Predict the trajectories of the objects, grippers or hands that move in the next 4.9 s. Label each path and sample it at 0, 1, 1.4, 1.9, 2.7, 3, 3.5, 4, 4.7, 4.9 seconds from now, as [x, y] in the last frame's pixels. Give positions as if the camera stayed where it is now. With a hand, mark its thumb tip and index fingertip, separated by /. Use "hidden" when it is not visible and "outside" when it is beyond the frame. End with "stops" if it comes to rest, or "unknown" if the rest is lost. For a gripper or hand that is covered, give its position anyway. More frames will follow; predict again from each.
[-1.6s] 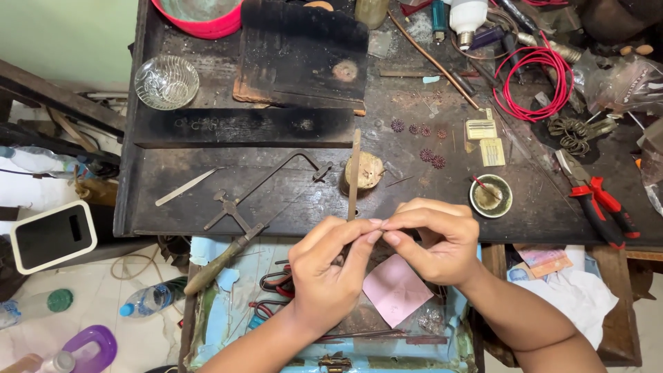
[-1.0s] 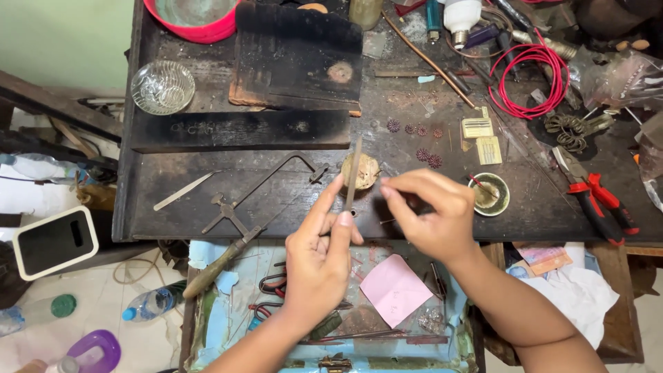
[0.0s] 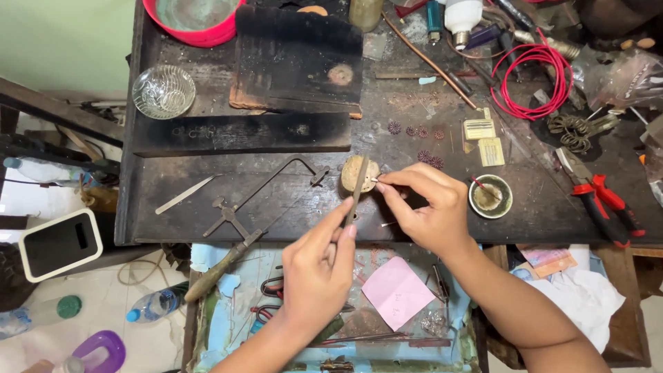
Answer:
flat metal hand file: [356, 195] [356, 198] [355, 202] [355, 202] [355, 202] [355, 202] [363, 204] [362, 204] [364, 196] [371, 175]
short thin piece of copper wire: [378, 181] [387, 177] [388, 188] [395, 210] [393, 188] [394, 190] [379, 181] stops
left hand: [350, 232]/[349, 200] [350, 238]/[348, 214] [348, 239]/[349, 215] [349, 239]/[349, 214] [350, 239]/[349, 214] [351, 240]/[350, 215] [350, 236]/[359, 215] [352, 238]/[359, 211] [354, 225]/[365, 202] [361, 197]/[372, 176]
right hand: [381, 182]/[383, 183] [395, 179]/[399, 180] [391, 189]/[391, 177] [388, 209]/[392, 204] [395, 208]/[396, 190] [393, 197]/[395, 189] [380, 183]/[384, 177] [378, 182]/[380, 185] stops

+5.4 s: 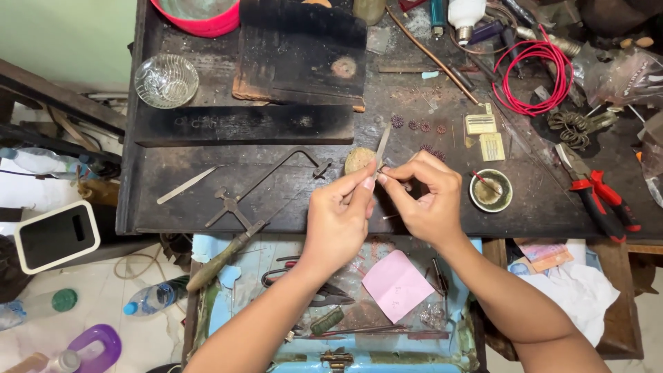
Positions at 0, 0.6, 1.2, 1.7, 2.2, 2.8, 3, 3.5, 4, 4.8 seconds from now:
flat metal hand file: [377, 163] [376, 164] [371, 157] [357, 182] [354, 181] [356, 180] [365, 195] [368, 190] [376, 161] [373, 163]
short thin piece of copper wire: [382, 173] [380, 173] [381, 172] [380, 229] [379, 228] [381, 190] [384, 173] stops
left hand: [366, 182]/[376, 161] [364, 187]/[375, 168] [363, 181]/[370, 157] [372, 235]/[374, 223] [367, 234]/[372, 225] [349, 225]/[348, 186] [353, 225]/[362, 198] [357, 222]/[366, 196] [364, 185]/[375, 161] [361, 192]/[371, 170]
right hand: [383, 172]/[385, 174] [383, 173]/[384, 173] [382, 173]/[383, 170] [379, 227]/[379, 223] [383, 230]/[382, 226] [383, 190]/[382, 189] [389, 172]/[387, 176] stops

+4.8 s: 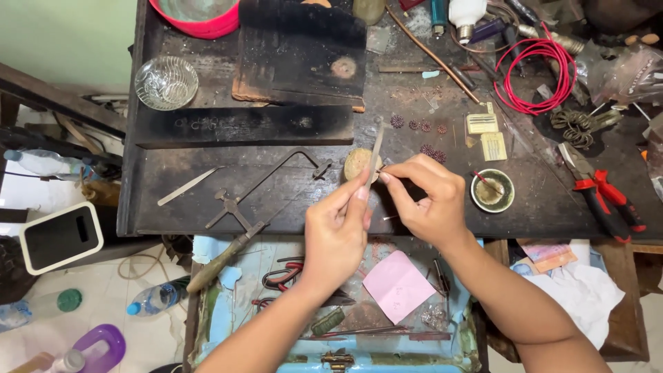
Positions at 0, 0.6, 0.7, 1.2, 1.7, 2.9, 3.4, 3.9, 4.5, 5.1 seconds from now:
flat metal hand file: [373, 162] [377, 154] [371, 161] [376, 156] [360, 196] [368, 184] [371, 162] [374, 160] [371, 156] [362, 186]
short thin piece of copper wire: [382, 172] [382, 170] [382, 171] [382, 171] [388, 174] [388, 175] [387, 175] [387, 175] [388, 174] [389, 235]
left hand: [361, 192]/[370, 169] [366, 177]/[374, 157] [360, 189]/[368, 164] [367, 179]/[374, 157] [349, 227]/[355, 199] [357, 215]/[365, 189] [363, 191]/[369, 167] [365, 183]/[372, 159] [362, 182]/[367, 156] [377, 239]/[381, 232]
right hand: [386, 171]/[382, 175] [387, 170]/[382, 174] [386, 171]/[381, 174] [387, 170]/[382, 174] [382, 171]/[386, 172] [383, 171]/[385, 172] [382, 172]/[384, 172] [382, 171]/[384, 172] [383, 172]/[385, 173] [390, 238]/[391, 234]

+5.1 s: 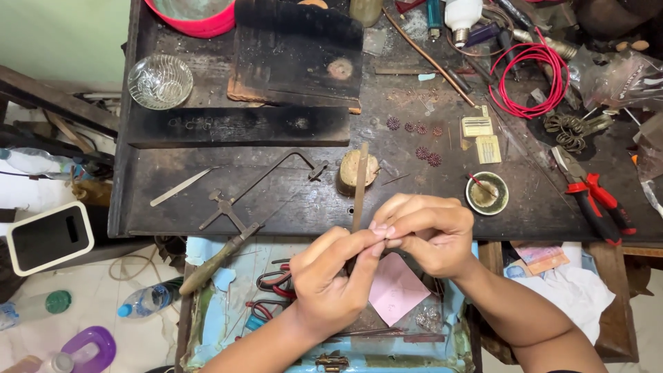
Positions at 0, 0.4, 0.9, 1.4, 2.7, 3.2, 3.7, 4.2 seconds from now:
flat metal hand file: [359, 189] [360, 188] [359, 186] [351, 181] [336, 171] stops
short thin piece of copper wire: [385, 238] [385, 240] [383, 237] [381, 233] [376, 221] stops
left hand: [374, 242]/[378, 235] [375, 244]/[379, 233] [375, 239]/[377, 229] [369, 235]/[371, 226] [357, 223]/[360, 215] stops
right hand: [387, 241]/[387, 237] [389, 245]/[386, 237] [390, 240]/[389, 234] [385, 235]/[391, 226] [386, 223]/[400, 211] [385, 220]/[389, 213] [388, 222]/[390, 212] [381, 224]/[386, 206]

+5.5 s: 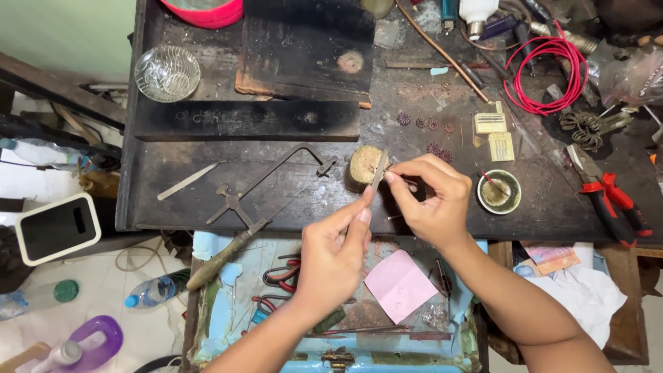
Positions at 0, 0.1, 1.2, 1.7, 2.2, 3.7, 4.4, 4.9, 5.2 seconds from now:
flat metal hand file: [374, 185] [378, 175] [377, 173] [383, 164] [383, 159] [365, 174] stops
short thin piece of copper wire: [393, 174] [392, 175] [391, 173] [390, 172] [390, 172] [388, 214] [392, 229] [390, 224] [390, 222]
left hand: [367, 214]/[374, 188] [368, 203]/[378, 180] [367, 199]/[376, 177] [373, 182]/[383, 160] [371, 177]/[379, 155] [380, 223]/[383, 212] [383, 235]/[385, 227] [382, 229]/[384, 220] [381, 227]/[384, 218]
right hand: [391, 171]/[392, 176] [390, 171]/[388, 173] [389, 170]/[389, 172] [390, 171]/[389, 173] [389, 170]/[388, 174] [391, 211]/[390, 211] [397, 231]/[395, 227] [394, 225]/[395, 223] [393, 224]/[397, 220]

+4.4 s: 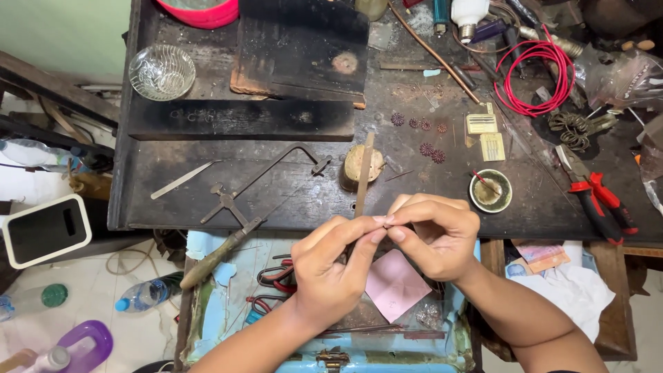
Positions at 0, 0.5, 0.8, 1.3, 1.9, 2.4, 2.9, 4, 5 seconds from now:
flat metal hand file: [364, 178] [363, 174] [362, 174] [362, 176] [370, 180] [373, 160] [378, 155] [352, 184] [361, 196]
short thin piece of copper wire: [386, 226] [385, 221] [385, 219] [386, 192] [392, 172] [393, 173] [394, 173] [379, 227] [385, 170]
left hand: [378, 232]/[380, 223] [377, 225]/[378, 217] [376, 224]/[378, 215] [352, 215]/[348, 174] [361, 210]/[369, 184] [361, 188]/[370, 163] [368, 178]/[377, 156] [368, 232]/[370, 223] [354, 224]/[359, 197]
right hand: [392, 228]/[390, 224] [389, 222]/[390, 220] [387, 221]/[391, 217] [388, 190]/[390, 192] [386, 169]/[387, 173] [382, 169]/[385, 171] [384, 169]/[385, 171] [382, 230]/[382, 224] [388, 169]/[388, 172]

